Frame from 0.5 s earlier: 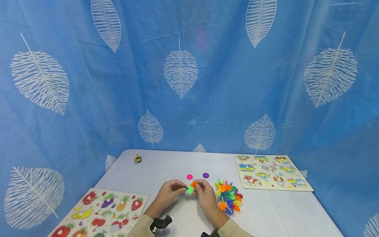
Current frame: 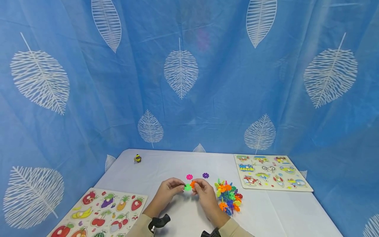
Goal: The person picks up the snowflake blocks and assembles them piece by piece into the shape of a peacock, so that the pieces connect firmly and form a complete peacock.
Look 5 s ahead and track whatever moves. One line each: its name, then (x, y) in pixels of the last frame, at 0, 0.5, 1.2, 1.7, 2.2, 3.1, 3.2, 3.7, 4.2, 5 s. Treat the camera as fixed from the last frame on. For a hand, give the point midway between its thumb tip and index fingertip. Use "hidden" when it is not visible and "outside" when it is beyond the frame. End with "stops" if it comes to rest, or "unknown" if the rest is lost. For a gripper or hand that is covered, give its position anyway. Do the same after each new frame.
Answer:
green snowflake block: (188, 188) (186, 188) (187, 189) (186, 183) (187, 184) (186, 183) (186, 183) (186, 185) (181, 182) (180, 182)
orange snowflake block: (193, 185) (192, 186) (192, 186) (189, 179) (188, 180) (187, 179) (187, 179) (187, 181) (184, 178) (182, 177)
purple snowflake block: (205, 175) (205, 175) (205, 175) (205, 175) (201, 179) (191, 187) (191, 187) (189, 189) (186, 185) (184, 184)
pink snowflake block: (189, 176) (189, 176) (189, 176) (189, 176) (189, 176) (189, 176) (189, 176) (189, 176) (189, 176) (192, 188)
left hand: (185, 186) (184, 186) (185, 187) (185, 184) (185, 185) (185, 183) (185, 184) (185, 186) (181, 182) (179, 180)
right hand: (195, 183) (194, 184) (193, 183) (201, 180) (199, 185) (190, 187) stops

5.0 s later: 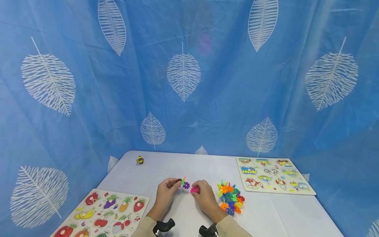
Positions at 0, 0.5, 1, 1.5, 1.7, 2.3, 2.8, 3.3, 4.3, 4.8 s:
green snowflake block: (182, 184) (188, 190) (188, 191) hidden hidden hidden hidden hidden hidden hidden
purple snowflake block: (186, 186) (189, 194) (190, 195) (189, 196) (190, 195) (188, 188) (196, 189) stops
pink snowflake block: (194, 190) (193, 186) (194, 186) (193, 188) (194, 187) (191, 179) (200, 181) stops
multicolored snowflake block assembly: (230, 198) (230, 198) (230, 198) (230, 198) (230, 198) (230, 198) (229, 198) (223, 198) (220, 200) (216, 201)
left hand: (181, 182) (187, 186) (189, 188) (190, 190) (191, 189) (189, 181) (197, 182) stops
right hand: (193, 192) (197, 184) (196, 185) (194, 186) (196, 185) (204, 204) (228, 191) (226, 194) (219, 193) (219, 197)

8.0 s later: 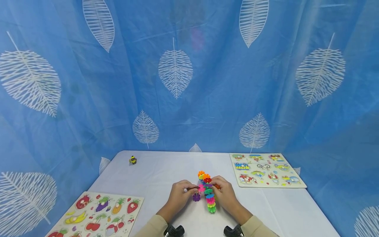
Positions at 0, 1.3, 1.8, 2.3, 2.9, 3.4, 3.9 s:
pink snowflake block: (201, 188) (195, 181) stops
multicolored snowflake block assembly: (209, 191) (200, 179) (197, 179) stops
left hand: (199, 190) (193, 184) (198, 191) stops
right hand: (211, 187) (207, 188) (211, 183) stops

